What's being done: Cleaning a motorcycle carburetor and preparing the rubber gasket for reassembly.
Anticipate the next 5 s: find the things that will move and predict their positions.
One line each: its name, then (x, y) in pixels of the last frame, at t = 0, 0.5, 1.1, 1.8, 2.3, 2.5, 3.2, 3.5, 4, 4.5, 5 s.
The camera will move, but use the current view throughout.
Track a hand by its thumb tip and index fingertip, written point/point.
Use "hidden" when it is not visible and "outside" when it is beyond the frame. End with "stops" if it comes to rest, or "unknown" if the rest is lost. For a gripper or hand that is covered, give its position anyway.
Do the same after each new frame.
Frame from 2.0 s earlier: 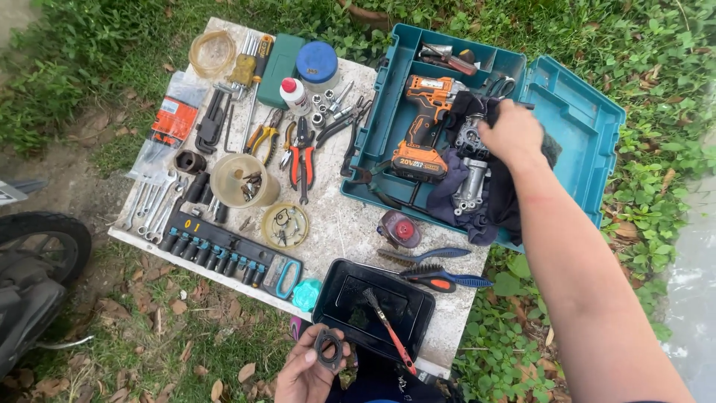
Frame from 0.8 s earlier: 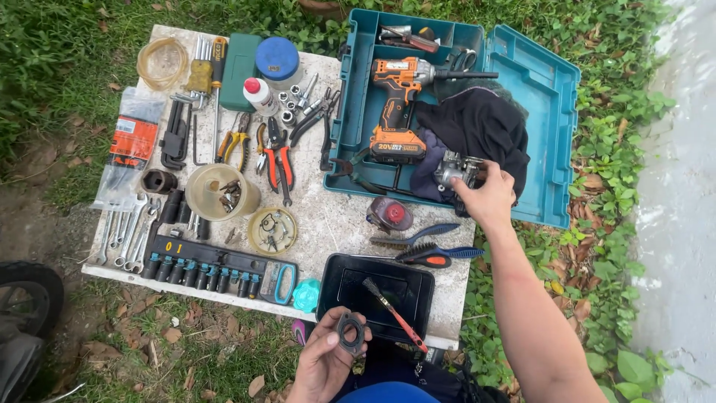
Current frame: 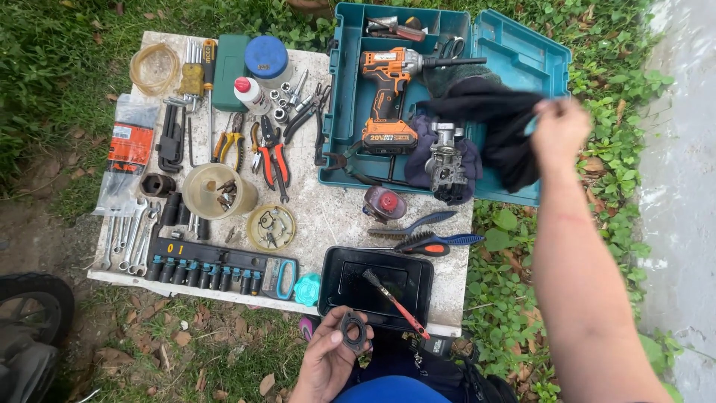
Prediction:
black rubber flange gasket: (354, 330) (358, 313) hidden hidden outside outside outside outside outside outside outside
black cloth rag: (498, 125) (591, 110) outside outside outside outside outside outside outside outside outside
left hand: (342, 331)/(350, 312) (348, 317)/(361, 287) (503, 365)/(536, 351) outside outside outside outside outside outside outside outside/(241, 397)
right hand: (544, 103)/(541, 105) (713, 55)/(694, 71) outside outside (406, 330)/(410, 372) (390, 359)/(393, 391) outside outside outside outside outside

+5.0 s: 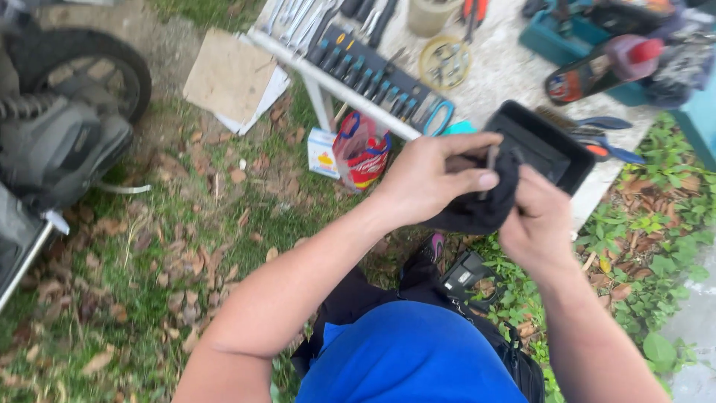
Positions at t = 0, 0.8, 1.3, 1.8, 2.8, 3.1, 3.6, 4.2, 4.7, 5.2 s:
black rubber flange gasket: (489, 170) (584, 209) (579, 157) (563, 164) (549, 188) (548, 200) (550, 192) (533, 214) (518, 213) (509, 219)
black cloth rag: (483, 199) (553, 244) (541, 222) (583, 194) (558, 212) (564, 201) (561, 228) (567, 204) (547, 212) (561, 208)
left hand: (497, 180)/(498, 137) (579, 221)/(601, 197) (556, 163)/(582, 125) (544, 163)/(572, 132) (532, 188)/(561, 157) (531, 213)/(560, 181) (539, 179)/(572, 166) (552, 200)/(568, 179) (548, 196)/(560, 181) (537, 198)/(545, 193)
right hand: (488, 183)/(482, 194) (565, 213)/(554, 206) (568, 216)/(549, 181) (587, 204)/(586, 185) (572, 203)/(579, 175) (552, 195)/(552, 189) (583, 211)/(567, 205) (557, 197)/(564, 212) (548, 203)/(550, 218) (561, 195)/(552, 220)

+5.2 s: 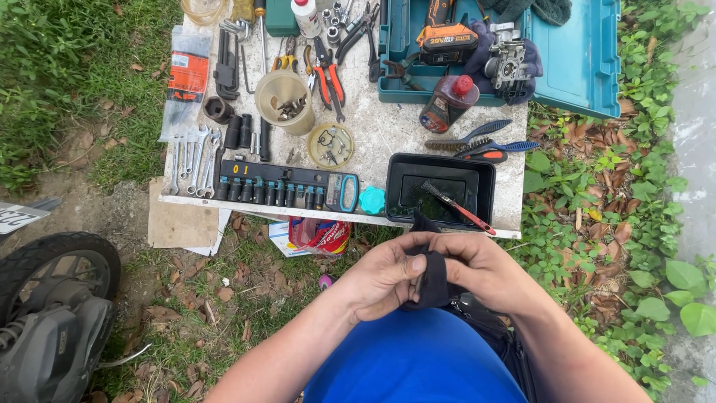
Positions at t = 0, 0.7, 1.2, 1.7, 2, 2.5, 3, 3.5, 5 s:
black rubber flange gasket: (416, 282) (422, 260) (418, 273) (420, 256) (417, 257) (398, 239) (414, 247) (410, 248) (406, 261)
black cloth rag: (434, 272) (437, 260) (433, 265) (447, 256) (430, 257) (438, 255) (434, 266) (428, 277) (426, 264)
left hand: (425, 258)/(440, 240) (413, 255)/(431, 213) (421, 257)/(436, 218) (404, 264)/(421, 212) (412, 271)/(419, 211) (391, 261)/(390, 213) (413, 271)/(405, 240) (409, 271)/(401, 242) (429, 270)/(419, 236)
right hand: (425, 264)/(436, 283) (442, 241)/(426, 244) (419, 266)/(422, 264) (466, 235)/(446, 236) (430, 237)/(415, 231) (475, 237)/(462, 226) (439, 229)/(424, 235) (425, 246)/(413, 238) (434, 226)/(418, 229)

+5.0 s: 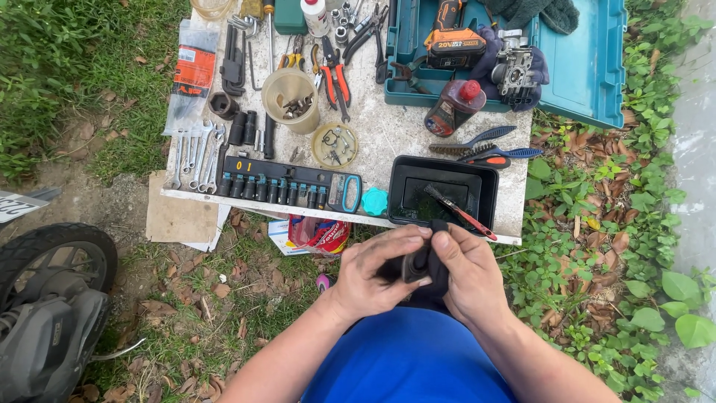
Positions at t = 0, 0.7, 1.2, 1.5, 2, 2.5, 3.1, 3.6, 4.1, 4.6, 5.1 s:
black rubber flange gasket: (412, 265) (419, 248) (421, 257) (420, 266) (419, 270) (418, 257) (428, 251) (434, 269) (425, 254) (421, 256) (379, 235)
black cloth rag: (430, 269) (439, 286) (440, 283) (441, 274) (440, 276) (430, 294) (439, 284) (441, 283) (438, 274) (435, 275) (449, 273)
left hand: (434, 276)/(426, 241) (434, 272)/(417, 228) (439, 282)/(428, 224) (443, 288)/(431, 235) (445, 289)/(432, 238) (438, 288)/(413, 234) (449, 293)/(424, 227) (449, 294)/(447, 240) (436, 275)/(429, 230) (425, 278)/(432, 224) (353, 246)/(397, 208)
right hand: (439, 231)/(422, 234) (450, 248)/(431, 228) (447, 250)/(430, 233) (439, 264)/(440, 240) (436, 251)/(430, 240) (436, 263)/(425, 246) (455, 261)/(452, 234) (452, 248)/(446, 234) (442, 247)/(441, 240) (442, 264)/(440, 248) (492, 274)/(482, 246)

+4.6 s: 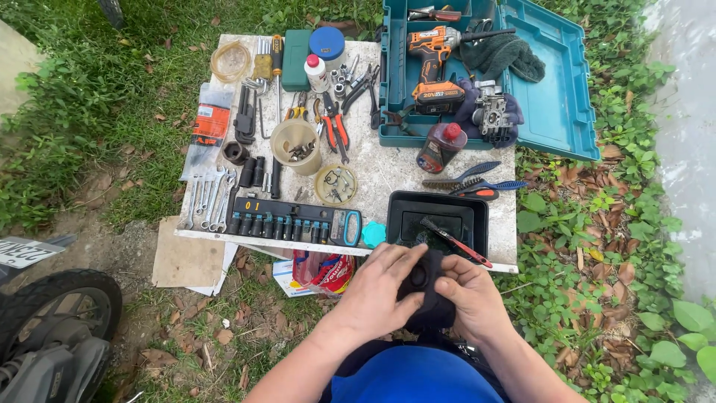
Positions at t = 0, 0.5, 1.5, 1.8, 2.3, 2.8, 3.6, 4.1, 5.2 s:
black rubber flange gasket: (416, 275) (376, 255) (402, 256) (405, 265) (408, 262) (414, 257) (407, 251) (399, 235) (407, 249)
black cloth rag: (432, 296) (445, 293) (412, 267) (421, 261) (444, 269) (430, 275) (426, 262) (419, 276) (423, 265)
left hand: (421, 297)/(425, 245) (352, 265)/(392, 231) (384, 262)/(416, 250) (393, 266)/(414, 250) (384, 262)/(426, 240) (406, 267)/(423, 239) (395, 252)/(419, 228) (392, 255)/(396, 219) (406, 268)/(413, 233)
right hand: (438, 284)/(436, 270) (485, 291)/(474, 265) (428, 296)/(397, 275) (437, 279)/(421, 260) (459, 269)/(445, 260) (454, 275)/(428, 249) (445, 260)/(428, 246) (446, 280)/(426, 256) (441, 271)/(423, 241)

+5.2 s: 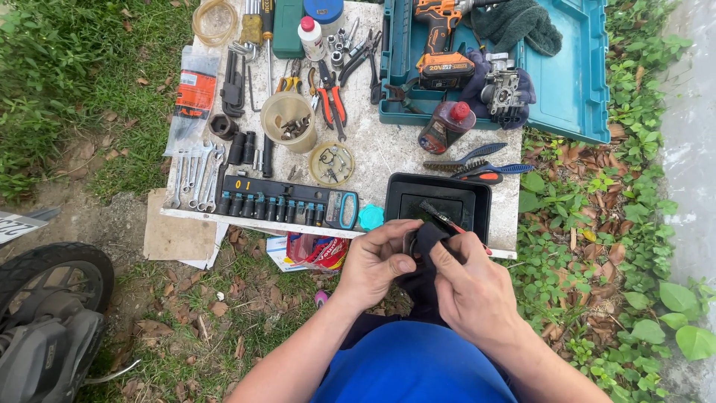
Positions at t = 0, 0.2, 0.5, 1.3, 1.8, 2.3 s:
black rubber flange gasket: (412, 245) (405, 234) (414, 249) (421, 245) (424, 244) (393, 239)
black cloth rag: (427, 260) (422, 266) (425, 256) (421, 278) (397, 297) (425, 292)
left hand: (410, 266)/(418, 228) (402, 260)/(399, 216) (420, 270)/(423, 235) (421, 267)/(425, 230) (425, 247)/(428, 241) (389, 249)/(402, 218)
right hand: (446, 267)/(428, 235) (441, 277)/(428, 247) (437, 278)/(424, 243) (436, 292)/(424, 249) (430, 287)/(413, 253) (452, 283)/(429, 255)

